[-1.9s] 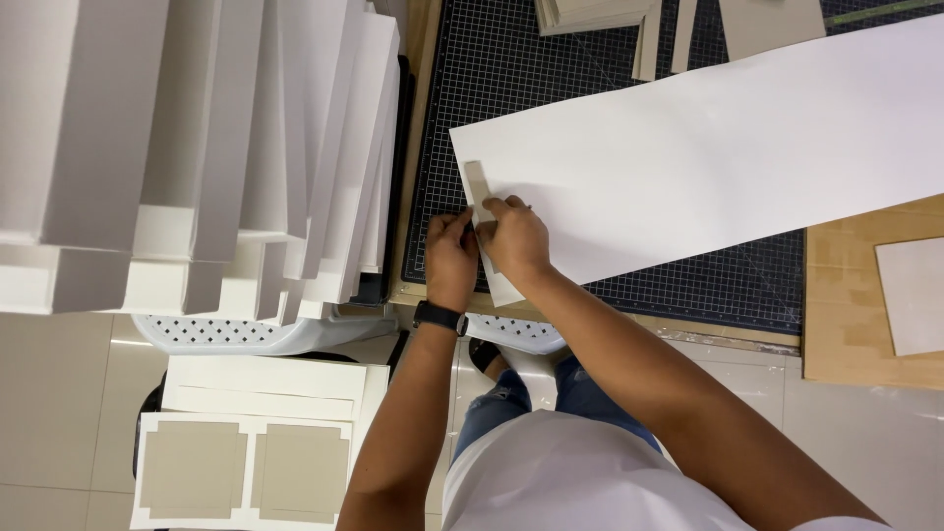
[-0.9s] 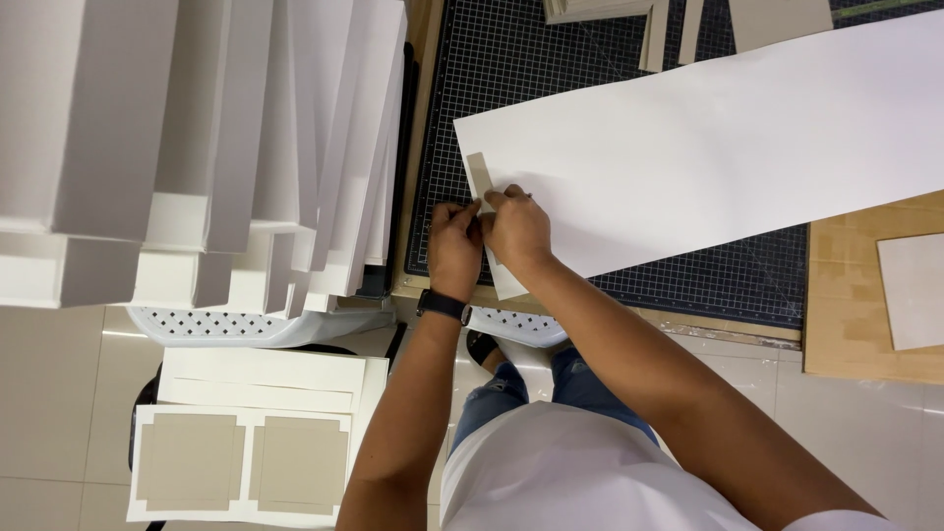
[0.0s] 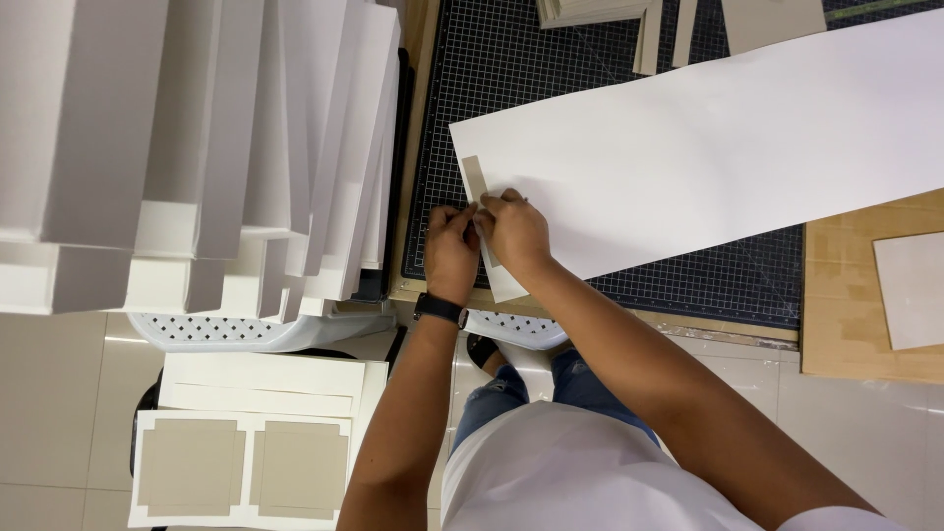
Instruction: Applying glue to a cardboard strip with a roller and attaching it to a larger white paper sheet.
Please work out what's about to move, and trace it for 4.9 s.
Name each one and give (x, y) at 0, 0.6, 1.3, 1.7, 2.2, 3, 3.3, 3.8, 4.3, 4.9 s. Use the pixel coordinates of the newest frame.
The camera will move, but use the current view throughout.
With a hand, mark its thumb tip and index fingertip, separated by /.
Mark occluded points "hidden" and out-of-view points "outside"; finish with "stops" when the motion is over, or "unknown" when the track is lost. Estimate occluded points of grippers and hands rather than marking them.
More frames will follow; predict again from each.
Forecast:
square grey cardboard panel: (919, 289) (919, 289) (925, 282) (927, 280) outside (870, 235) (642, 229) (549, 200) stops
left hand: (472, 228)/(474, 203) (475, 231)/(469, 202) (892, 348)/(888, 306) (940, 343)/(890, 288) outside/(933, 267) (810, 284)/(837, 246) (582, 256)/(583, 219) (490, 212)/(484, 187) stops
right hand: (483, 218)/(483, 200) (521, 253)/(519, 226) outside outside outside (928, 231)/outside (706, 228)/(712, 205) (605, 194)/(608, 173) stops

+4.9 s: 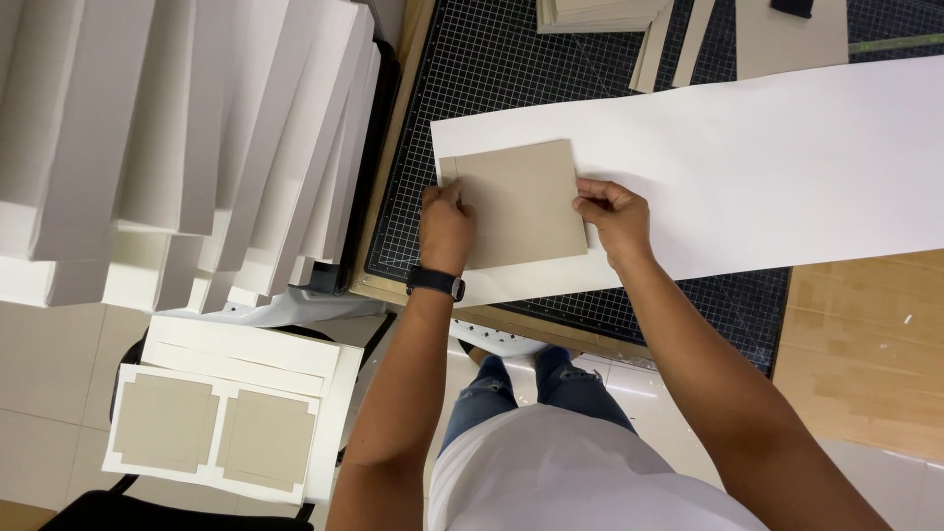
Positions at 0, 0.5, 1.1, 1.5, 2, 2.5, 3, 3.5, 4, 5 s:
left hand: (462, 211)/(459, 187) (461, 209)/(459, 187) (465, 222)/(462, 186) (466, 226)/(465, 187) (467, 225)/(461, 182) (464, 254)/(458, 182) (464, 266)/(452, 176) (465, 266)/(452, 175) (467, 265)/(453, 176) (474, 265)/(457, 183)
right hand: (575, 202)/(578, 183) (574, 203)/(577, 182) (574, 200)/(576, 180) (573, 201)/(577, 182) (573, 203)/(576, 183) (568, 208)/(575, 188) (540, 227)/(576, 187) (537, 230)/(574, 185) stops

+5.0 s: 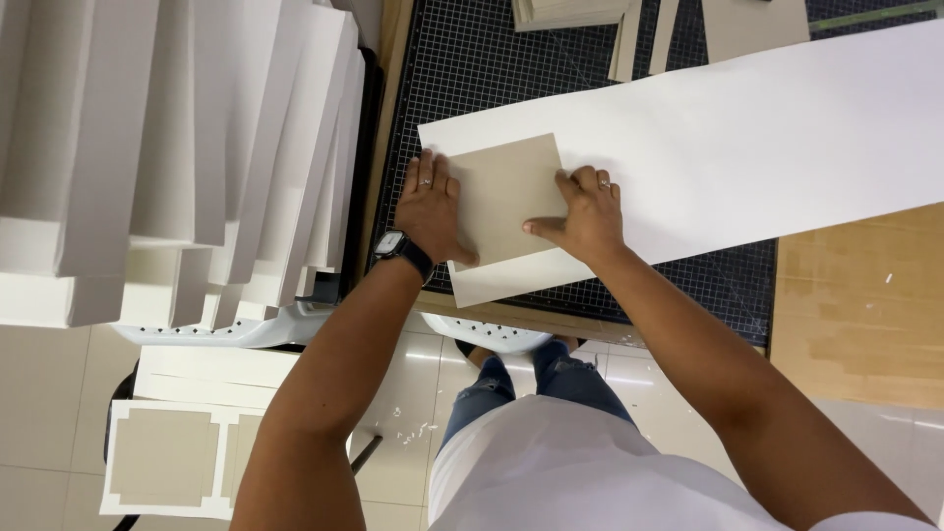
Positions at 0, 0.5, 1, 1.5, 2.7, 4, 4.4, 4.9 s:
narrow grey cardboard strip: hidden outside outside outside outside (579, 176) stops
left hand: (473, 263)/(450, 184) (473, 263)/(452, 172) (534, 166)/(546, 142) (538, 137)/(531, 142) (925, 301)/(940, 299) (552, 158)/(556, 149) (556, 158)/(562, 148) (553, 159)/(563, 146)
right hand: (530, 228)/(559, 178) (571, 236)/(570, 227) (585, 256)/(584, 245) (735, 255)/(741, 259) outside (579, 195)/(584, 174) (576, 195)/(578, 177) (572, 198)/(574, 176)

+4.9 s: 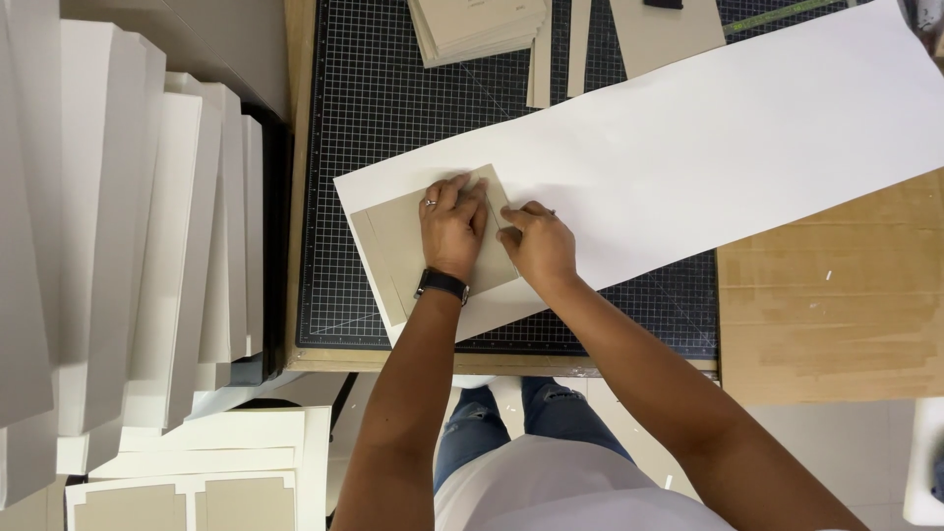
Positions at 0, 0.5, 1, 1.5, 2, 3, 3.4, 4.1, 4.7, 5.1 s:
left hand: (477, 198)/(485, 185) (476, 198)/(485, 184) (478, 199)/(485, 184) (481, 190)/(475, 167) (481, 189)/(475, 169) (481, 189)/(477, 169) (481, 192)/(471, 163) (503, 245)/(495, 208) (507, 245)/(492, 210) (510, 248)/(504, 203)

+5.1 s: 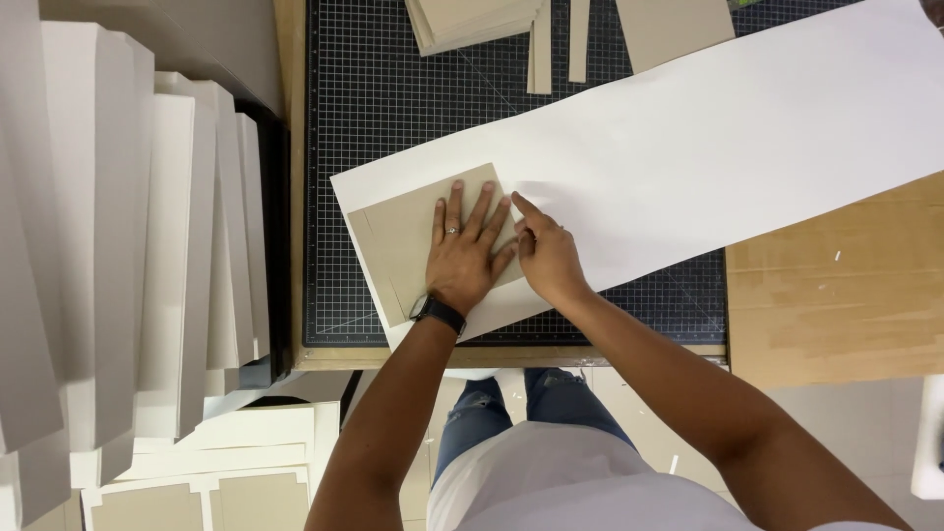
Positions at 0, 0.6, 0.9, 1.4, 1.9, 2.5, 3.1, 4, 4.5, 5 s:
narrow grey cardboard strip: (375, 267) (375, 267) (375, 267) (375, 267) (375, 267) (375, 267) (351, 273) hidden hidden hidden
long white paper sheet: (649, 170) (649, 170) (649, 170) (649, 170) (649, 170) (649, 170) (652, 180) (605, 174) (655, 161) (616, 124)
red plastic squeegee: hidden hidden hidden hidden hidden hidden hidden (827, 151) (807, 138) (792, 127)
left hand: (517, 244)/(510, 199) (529, 273)/(513, 222) (530, 284)/(513, 230) (389, 251)/(372, 223) (426, 325)/(378, 234) (412, 375)/(430, 322) (393, 360)/(393, 357) (392, 329)/(359, 266) (395, 234)/(365, 221) (387, 222)/(341, 216)
right hand: (526, 237)/(514, 199) (499, 210)/(486, 184) (497, 197)/(484, 186) (496, 200)/(484, 186) (496, 201)/(480, 186) (599, 321)/(593, 269) (686, 247)/(677, 229) outside (805, 126)/(831, 130) (782, 148)/(825, 125)

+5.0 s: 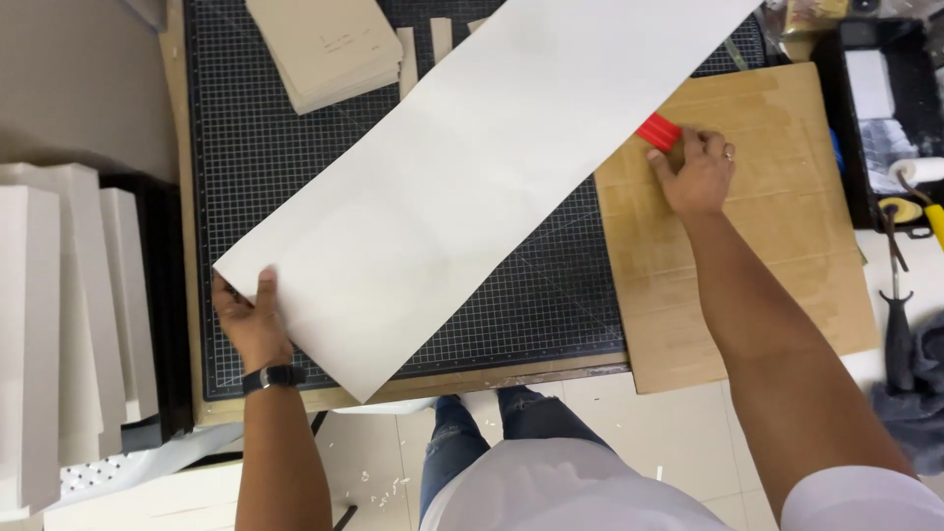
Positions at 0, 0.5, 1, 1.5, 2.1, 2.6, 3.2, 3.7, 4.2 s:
red plastic squeegee: (661, 133) (664, 121) (604, 177) (386, 180) (289, 285) (329, 272) (406, 256) (348, 344) (276, 263)
left hand: (267, 267)/(226, 267) (287, 266)/(208, 266) (379, 299)/(361, 265) (381, 367)/(359, 332) (386, 391)/(372, 362) (383, 399)/(368, 372) (378, 408)/(357, 377) stops
right hand: (652, 153)/(685, 127) (655, 132)/(673, 92) (618, 178)/(610, 172) (395, 204)/(384, 179) (313, 292)/(290, 268) (343, 287)/(326, 266) (407, 285)/(399, 264) (353, 354)/(334, 338) (287, 263)/(269, 262)

